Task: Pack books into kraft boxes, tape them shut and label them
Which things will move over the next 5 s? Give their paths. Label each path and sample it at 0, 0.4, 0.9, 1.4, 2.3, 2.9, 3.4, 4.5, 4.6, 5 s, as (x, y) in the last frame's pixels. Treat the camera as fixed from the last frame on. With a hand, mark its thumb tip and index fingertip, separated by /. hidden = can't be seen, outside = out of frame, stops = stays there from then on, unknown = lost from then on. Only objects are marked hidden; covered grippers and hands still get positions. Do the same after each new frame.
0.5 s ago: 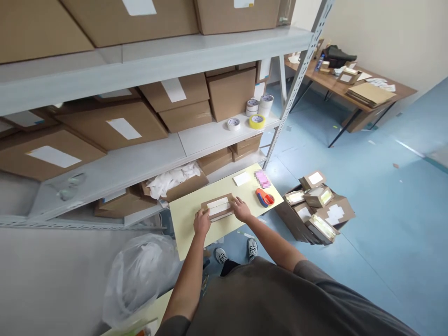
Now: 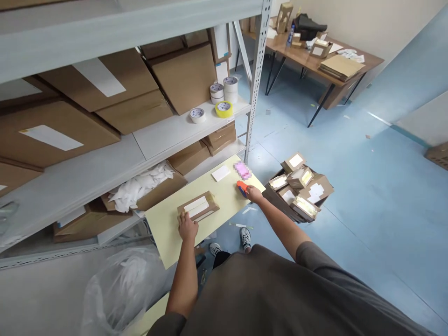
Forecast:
orange and blue tape dispenser: (244, 189) (245, 190) (199, 205) (199, 210) (198, 210) (195, 208) (195, 209) (199, 205) (201, 205) (203, 205)
left hand: (193, 222)/(188, 212) (195, 224)/(188, 213) (202, 225)/(192, 213) (197, 225)/(194, 213) (186, 210)/(191, 212) (184, 212)/(186, 216) (183, 213)/(187, 215) (187, 218)/(185, 218) (186, 218)/(184, 219) (189, 211)/(189, 209)
right hand: (247, 194)/(245, 192) (243, 198)/(245, 194) (202, 208)/(207, 206) (197, 215)/(204, 209) (198, 215)/(205, 209) (196, 212)/(205, 207) (195, 213)/(204, 207) (199, 210)/(208, 203) stops

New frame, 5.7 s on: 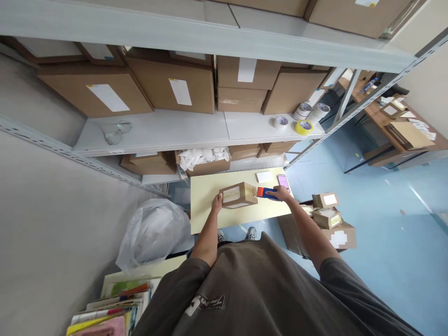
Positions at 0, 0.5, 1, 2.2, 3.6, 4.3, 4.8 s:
small kraft box: (238, 195) (224, 195) (243, 193) (254, 200) (236, 196) (234, 196) (237, 193)
orange and blue tape dispenser: (267, 193) (238, 188) (276, 196) (264, 200) (264, 198) (269, 197) (269, 197)
left hand: (221, 192)/(223, 195) (223, 186)/(219, 185) (240, 186)/(236, 183) (244, 194)/(242, 192) (228, 189)/(225, 187) (227, 190)/(223, 188) (229, 188)/(226, 185)
right hand: (264, 192)/(273, 195) (235, 189)/(244, 188) (272, 195)/(280, 197) (263, 200)/(270, 200) (261, 197)/(270, 197) (270, 201)/(271, 200) (248, 196)/(246, 190)

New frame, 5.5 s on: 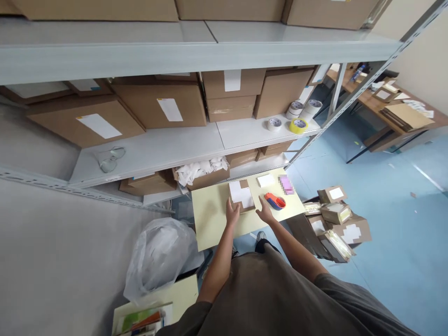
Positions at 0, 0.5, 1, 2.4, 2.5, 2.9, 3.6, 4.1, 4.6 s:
white adhesive label: (266, 180) (266, 180) (262, 178) (271, 173) (274, 175) (278, 176) (298, 178) (262, 183) (221, 181)
left hand: (238, 203)/(230, 197) (257, 185)/(254, 179) (259, 180)/(257, 181) (275, 171)/(274, 171) (274, 171)/(273, 171) (275, 174)/(271, 174) (274, 173)/(270, 173) (261, 187)/(261, 184) (223, 192)/(220, 192)
right hand: (257, 211)/(258, 196) (275, 188)/(274, 178) (269, 190)/(264, 181) (278, 173)/(275, 169) (276, 173)/(274, 172) (277, 171)/(276, 172) (294, 172)/(295, 173) (265, 179)/(262, 181) (238, 191)/(237, 190)

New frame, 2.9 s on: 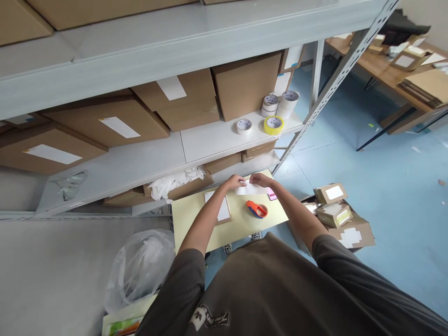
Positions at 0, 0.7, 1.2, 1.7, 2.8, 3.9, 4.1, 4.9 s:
white adhesive label: (252, 189) (273, 190) (229, 201) (176, 206) (195, 222) (205, 212) (160, 215) (127, 236)
label backing paper: hidden hidden hidden hidden hidden (214, 210) (209, 206) (157, 193)
left hand: (248, 186)/(245, 186) (248, 185)/(246, 184) (226, 206)/(228, 201) (176, 219)/(179, 216) (192, 226)/(199, 222) (193, 211)/(198, 211) (146, 224)/(156, 219) (124, 247)/(135, 241)
right hand: (250, 183)/(251, 183) (267, 185)/(271, 184) (232, 197)/(228, 198) (196, 215)/(198, 213) (193, 224)/(198, 225) (217, 210)/(224, 211) (211, 206)/(220, 205) (149, 189)/(153, 188)

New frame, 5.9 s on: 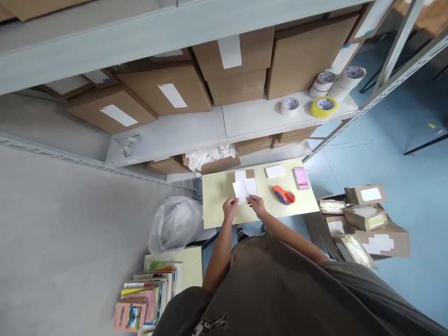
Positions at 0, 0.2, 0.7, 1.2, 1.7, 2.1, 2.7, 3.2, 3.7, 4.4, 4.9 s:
small kraft box: (246, 184) (246, 184) (246, 184) (246, 184) (247, 186) (234, 188) (256, 177) (336, 196) (389, 230) (392, 269) (392, 269)
left hand: (237, 198)/(238, 202) (239, 196)/(239, 202) (237, 196)/(239, 199) (238, 196)/(236, 201) (243, 196)/(244, 185) (227, 193)/(224, 187) (252, 191)/(248, 174) (343, 212)/(341, 192) unknown
right hand: (246, 197)/(246, 196) (247, 197)/(250, 190) (246, 197)/(249, 191) (246, 198)/(251, 192) (248, 211)/(250, 201) (242, 194)/(245, 191) (259, 193)/(263, 184) (353, 219)/(355, 214) (416, 255)/(413, 254) (411, 224)/(413, 219) (320, 188)/(324, 180)

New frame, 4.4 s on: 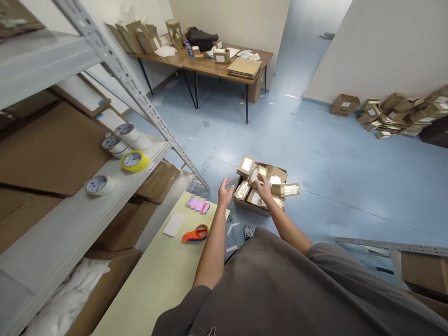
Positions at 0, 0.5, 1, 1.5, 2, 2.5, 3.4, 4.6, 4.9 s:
orange and blue tape dispenser: (195, 234) (195, 234) (195, 234) (197, 235) (198, 236) (168, 283) outside (77, 277) (75, 266)
left hand: (233, 185)/(228, 176) (170, 243)/(162, 234) (152, 276)/(142, 269) (187, 275)/(183, 268) (184, 276)/(180, 269) (138, 330)/(145, 311) outside (34, 327)/(50, 305) (53, 312)/(34, 305)
right hand: (255, 180)/(256, 173) (196, 221)/(195, 209) (181, 245)/(175, 234) unknown

